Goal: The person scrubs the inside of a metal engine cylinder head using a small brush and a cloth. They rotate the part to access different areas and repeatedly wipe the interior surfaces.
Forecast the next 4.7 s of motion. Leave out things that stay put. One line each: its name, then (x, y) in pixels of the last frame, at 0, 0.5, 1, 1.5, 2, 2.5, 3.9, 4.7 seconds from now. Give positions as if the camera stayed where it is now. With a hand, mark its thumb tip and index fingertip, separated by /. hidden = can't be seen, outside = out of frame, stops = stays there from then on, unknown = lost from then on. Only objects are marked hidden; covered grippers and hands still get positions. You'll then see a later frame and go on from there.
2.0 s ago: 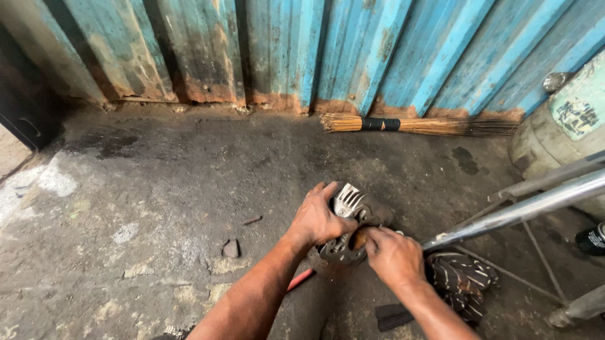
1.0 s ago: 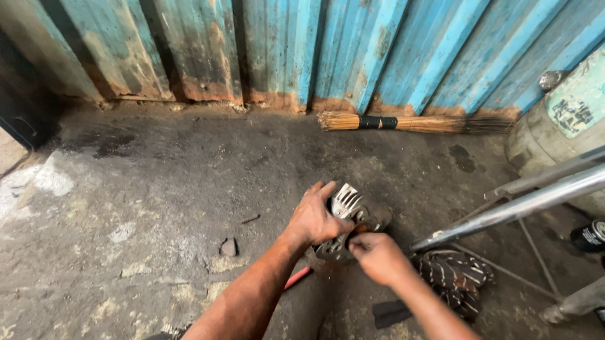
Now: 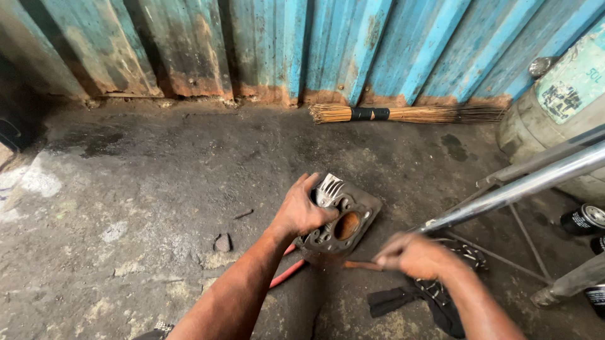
dark striped cloth: (452, 269) (429, 272) (353, 253) (425, 272) (444, 271) stops
small rusty stick-like brush: (362, 265) (358, 268) (358, 268) (358, 268) (356, 246) (353, 227) hidden hidden
left hand: (334, 215)/(314, 174) (331, 216)/(321, 183) (338, 220)/(318, 179) (329, 214)/(318, 191) (332, 216)/(317, 179) (341, 219)/(322, 179) (343, 216)/(327, 182) (346, 216)/(325, 178)
right hand: (381, 265)/(379, 265) (417, 243)/(430, 243) (349, 271)/(353, 242) (428, 252)/(424, 237) (364, 280)/(354, 268) (367, 244)/(359, 229) (367, 236)/(361, 234) (357, 239)/(353, 233)

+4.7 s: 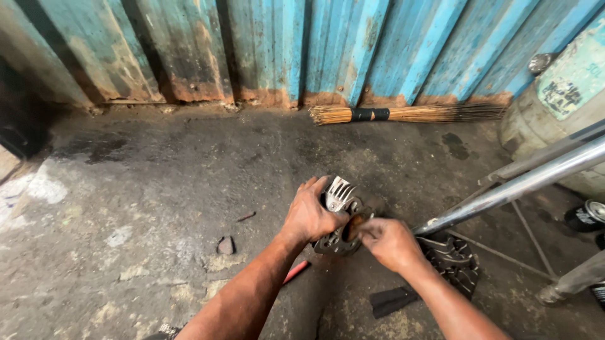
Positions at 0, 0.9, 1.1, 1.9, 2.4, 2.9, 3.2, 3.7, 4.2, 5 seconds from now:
right hand: (359, 236)/(355, 231) (356, 243)/(352, 236) (360, 241)/(358, 236) (365, 234)/(364, 226) (348, 237)/(347, 237) (361, 230)/(358, 224) (361, 231)/(362, 224) (344, 236)/(344, 235) (359, 235)/(359, 227) (347, 243)/(344, 236)

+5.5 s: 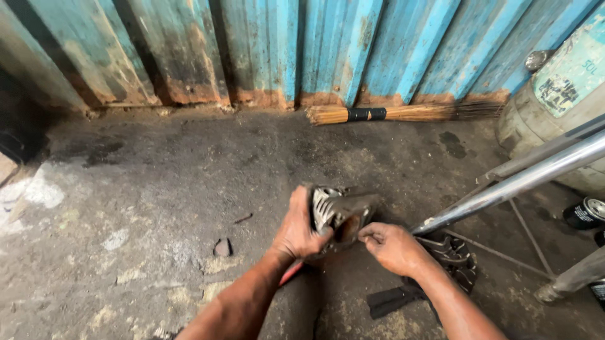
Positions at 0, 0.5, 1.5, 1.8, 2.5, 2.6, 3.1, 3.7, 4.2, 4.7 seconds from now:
finned metal engine cylinder head: (342, 217) (327, 213) (306, 184) (273, 185) (286, 186) (291, 186) (319, 223) stops
small rusty stick-like brush: (359, 237) hidden hidden hidden (303, 275) (308, 280) (333, 303) stops
flat metal scraper strip: hidden hidden hidden hidden (324, 328) (324, 328) (342, 289) (363, 243) (350, 231) (349, 238)
left hand: (329, 228)/(317, 185) (304, 216)/(291, 188) (287, 201)/(285, 159) (258, 206)/(247, 157) (257, 196)/(258, 166) (264, 191)/(266, 161) (299, 228)/(280, 186) (327, 250)/(295, 216) (321, 246)/(285, 206) (322, 245)/(290, 207)
right hand: (365, 240)/(360, 235) (360, 241)/(360, 230) (406, 294)/(358, 265) outside/(422, 314) (335, 299)/(322, 284) (318, 290)/(296, 268) outside/(331, 334) (373, 245)/(367, 232) (359, 241)/(353, 232) (355, 245)/(353, 239)

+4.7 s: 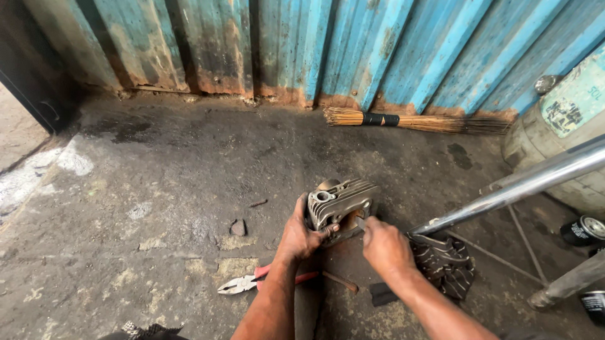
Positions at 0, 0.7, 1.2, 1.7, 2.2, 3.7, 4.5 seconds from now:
left hand: (338, 227)/(310, 192) (341, 215)/(316, 180) (343, 213)/(325, 177) (343, 210)/(323, 176) stops
right hand: (367, 231)/(365, 226) (370, 227)/(370, 217) (375, 230)/(376, 232) (373, 235)/(363, 234) (372, 232)/(367, 230) (366, 232)/(363, 227) (365, 231)/(361, 228)

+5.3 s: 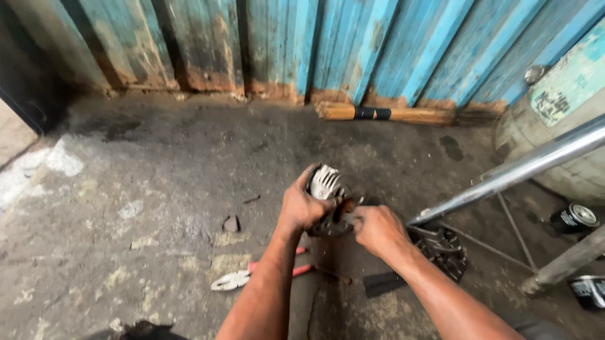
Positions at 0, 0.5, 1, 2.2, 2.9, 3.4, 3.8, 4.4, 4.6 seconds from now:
dark striped cloth: (439, 253) (439, 253) (439, 253) (439, 253) (440, 244) (427, 245) (341, 226) (421, 241) (422, 240)
flat metal scraper strip: (351, 219) hidden hidden (346, 216) (382, 231) (392, 237) (392, 237) (392, 237) (381, 229)
right hand: (361, 219)/(355, 215) (359, 219)/(357, 219) (358, 217)/(357, 213) (347, 217)/(351, 226) (383, 240)/(389, 224) (425, 213)/(433, 218) (340, 236)/(338, 220) (415, 244)/(407, 229) (366, 251)/(368, 238)

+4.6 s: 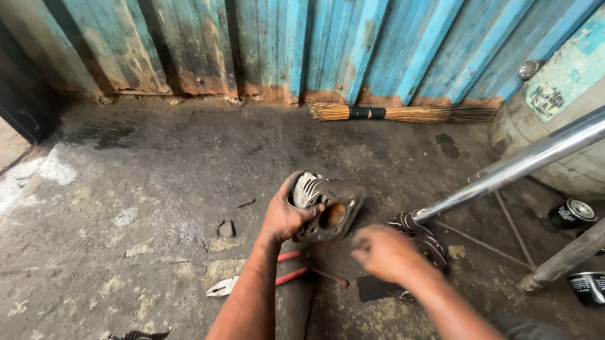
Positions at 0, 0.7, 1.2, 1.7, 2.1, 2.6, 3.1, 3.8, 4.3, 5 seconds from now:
flat metal scraper strip: (370, 238) (337, 216) hidden hidden hidden hidden hidden hidden hidden hidden
right hand: (358, 259)/(360, 245) (347, 224)/(342, 211) (330, 226)/(329, 220) (345, 226)/(343, 215) (337, 222)/(334, 216) (343, 251)/(333, 218) (347, 242)/(334, 219) (353, 244)/(335, 219) (363, 236)/(345, 227) (347, 224)/(339, 215)

